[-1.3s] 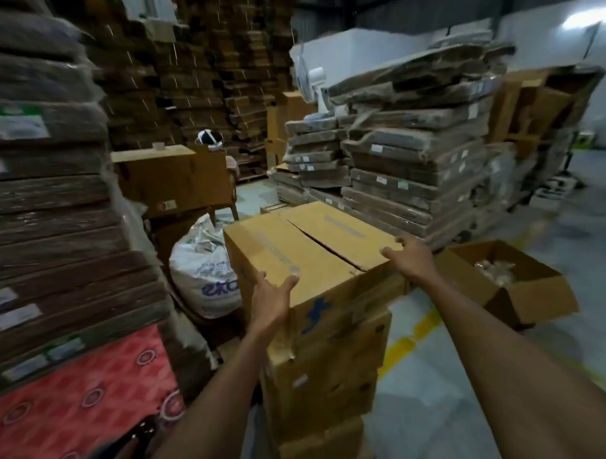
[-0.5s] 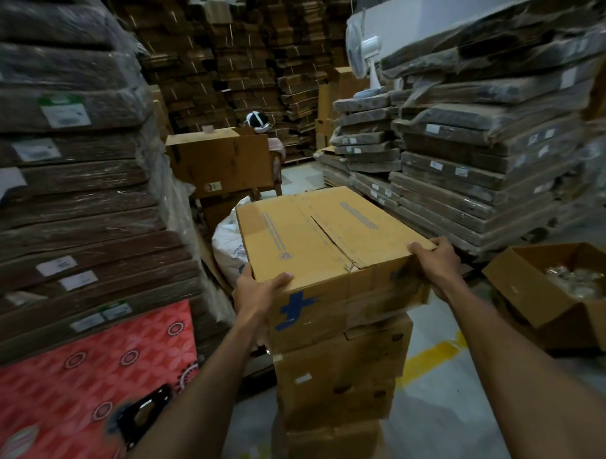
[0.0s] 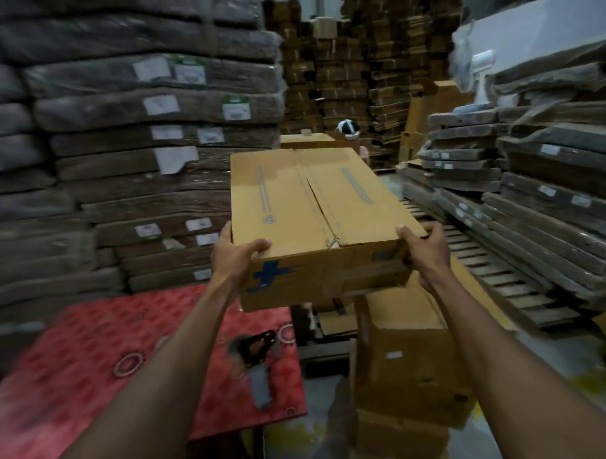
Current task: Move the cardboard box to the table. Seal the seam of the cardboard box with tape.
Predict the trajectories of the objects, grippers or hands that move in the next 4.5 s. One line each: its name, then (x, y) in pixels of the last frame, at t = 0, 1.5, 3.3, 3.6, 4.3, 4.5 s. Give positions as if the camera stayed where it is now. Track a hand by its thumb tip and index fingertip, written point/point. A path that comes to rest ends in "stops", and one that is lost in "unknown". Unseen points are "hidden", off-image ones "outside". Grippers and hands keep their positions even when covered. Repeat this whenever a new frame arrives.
brown cardboard box with blue logo: (320, 216) (146, 324) (149, 349) (150, 348) (164, 370) (164, 373)
tape dispenser gun with clear tape roll: (254, 358) (254, 358) (253, 351) (252, 351) (183, 272) (142, 275)
left hand: (270, 241)/(251, 226) (18, 369)/(11, 347) (74, 360)/(78, 339) (76, 363)/(78, 337) (78, 387)/(84, 377) (78, 357)/(81, 358)
right hand: (398, 223)/(414, 230) (145, 343)/(162, 343) (241, 371)/(263, 368) (239, 370)/(259, 370) (170, 296)/(164, 293) (125, 301)/(123, 302)

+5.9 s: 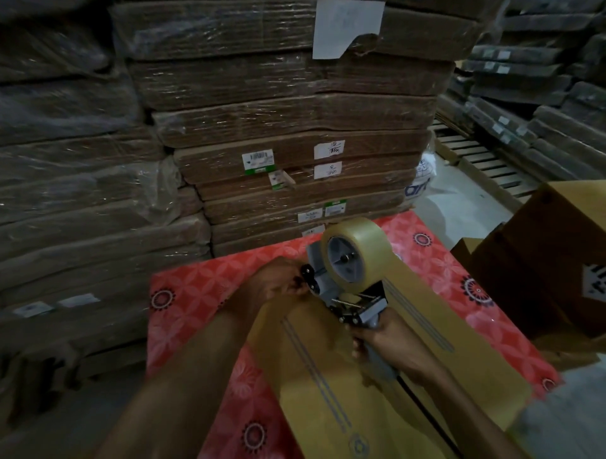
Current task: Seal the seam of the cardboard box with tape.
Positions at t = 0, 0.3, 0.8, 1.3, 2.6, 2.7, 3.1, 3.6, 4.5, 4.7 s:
brown cardboard box with blue logo: (369, 360) (369, 360) (369, 360) (369, 360) (371, 358) (371, 359) (368, 354) (361, 346) (351, 332) (352, 333)
tape dispenser gun with clear tape roll: (352, 282) (346, 278) (360, 292) (353, 293) (351, 295) (361, 308) (372, 326) (366, 314) (364, 301) (371, 315)
left hand: (303, 276)/(309, 274) (294, 246)/(297, 249) (301, 252)/(306, 255) (296, 255)/(302, 260) (318, 264)/(308, 258) (320, 257)/(310, 247) (323, 251)/(304, 245) (333, 264)/(311, 246) (323, 287)/(323, 278) (320, 287)/(327, 271)
right hand: (349, 326)/(357, 339) (360, 326)/(375, 334) (367, 344)/(379, 352) (366, 342)/(372, 350) (366, 341)/(369, 354) (375, 356)/(383, 369) (394, 377)/(401, 388) (384, 360)/(391, 373) (375, 351)/(380, 358) (393, 358)/(398, 375)

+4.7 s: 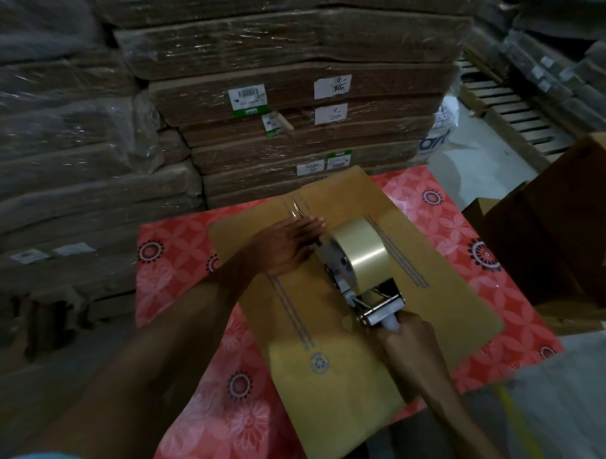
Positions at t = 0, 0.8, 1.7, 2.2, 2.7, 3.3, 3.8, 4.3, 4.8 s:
brown cardboard box with blue logo: (346, 292) (339, 278) (335, 270) (339, 271) (344, 278) (350, 282) (348, 266) stops
tape dispenser gun with clear tape roll: (362, 276) (358, 269) (383, 300) (385, 299) (418, 338) (420, 336) (412, 310) (426, 335) (438, 359)
left hand: (311, 244)/(321, 227) (323, 264)/(319, 261) (320, 254)/(329, 229) (344, 297)/(340, 298) (349, 298)/(354, 273) (387, 381)/(368, 310) (373, 342)/(362, 286) (383, 346)/(376, 294) (393, 340)/(379, 304)
right hand: (382, 323)/(385, 340) (378, 319)/(381, 326) (399, 354)/(404, 357) (404, 355)/(411, 363) (431, 404)/(440, 416) (431, 405)/(443, 422) (428, 378)/(433, 390) (438, 408)/(450, 425) (453, 429)/(458, 444)

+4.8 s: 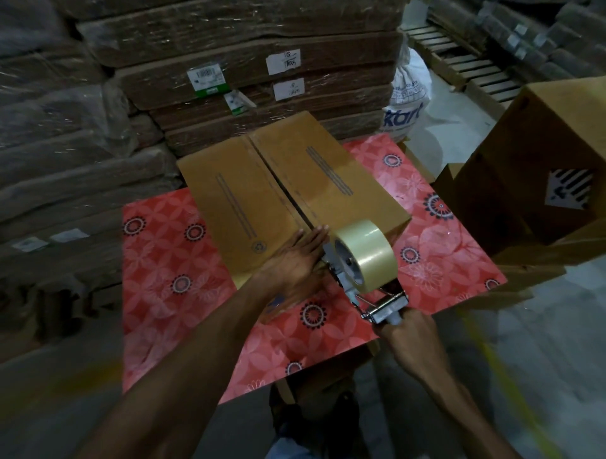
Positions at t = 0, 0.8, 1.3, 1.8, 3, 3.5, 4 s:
tape dispenser gun with clear tape roll: (367, 276) (377, 291) (377, 306) (369, 292) (442, 270) (452, 242) (452, 246)
right hand: (379, 331)/(381, 339) (383, 344)/(391, 357) (386, 358)/(394, 365) (375, 341)/(367, 341) (442, 313)/(453, 316) (449, 272)/(460, 279) (407, 261)/(419, 245)

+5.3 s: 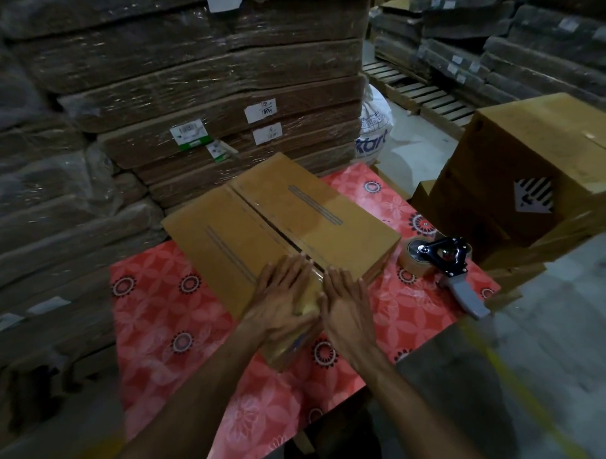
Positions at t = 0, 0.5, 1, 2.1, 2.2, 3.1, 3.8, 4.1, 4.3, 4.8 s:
brown cardboard box with blue logo: (279, 246) (281, 261) (294, 267) (298, 301) (297, 300) (293, 297) (299, 296) stops
tape dispenser gun with clear tape roll: (443, 263) (443, 263) (443, 263) (443, 263) (443, 263) (441, 257) (428, 197) (425, 209) (425, 205) (428, 189)
left hand: (321, 308)/(310, 261) (304, 274)/(299, 243) (234, 250)/(222, 239) (253, 346)/(225, 331) (253, 345)/(223, 334) (246, 334)/(226, 337) (350, 224)/(360, 239) (362, 215)/(381, 247) (374, 227)/(378, 227) (372, 208)/(376, 207)
right hand: (323, 291)/(326, 271) (338, 302)/(336, 280) (353, 286)/(368, 266) (388, 276)/(387, 253) (388, 276)/(386, 254) (444, 288)/(449, 293) (446, 252)/(438, 248) (421, 265)/(430, 267) (424, 256)/(434, 259) (424, 229)/(435, 234)

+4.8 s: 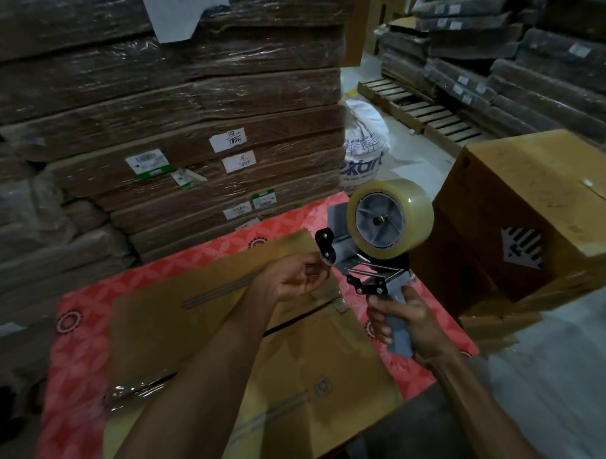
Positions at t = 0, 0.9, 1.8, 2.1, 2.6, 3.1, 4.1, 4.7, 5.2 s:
tape dispenser gun with clear tape roll: (381, 252) (344, 256) (334, 254) (333, 255) (331, 254) (326, 248) (360, 303) (370, 299) (393, 356)
left hand: (325, 263)/(326, 264) (299, 217)/(299, 219) (294, 223)/(301, 226) (296, 226)/(302, 227) (302, 223)/(303, 227) (302, 249)/(305, 242) (331, 256)/(311, 227) (325, 249)/(311, 227) (348, 255)/(337, 240)
right hand: (367, 303)/(380, 311) (339, 301)/(346, 317) (328, 297)/(330, 307) (327, 294)/(330, 307) (327, 295)/(328, 308) (327, 291)/(325, 302) (366, 355)/(367, 371) (370, 363)/(377, 372) (389, 420)/(405, 442)

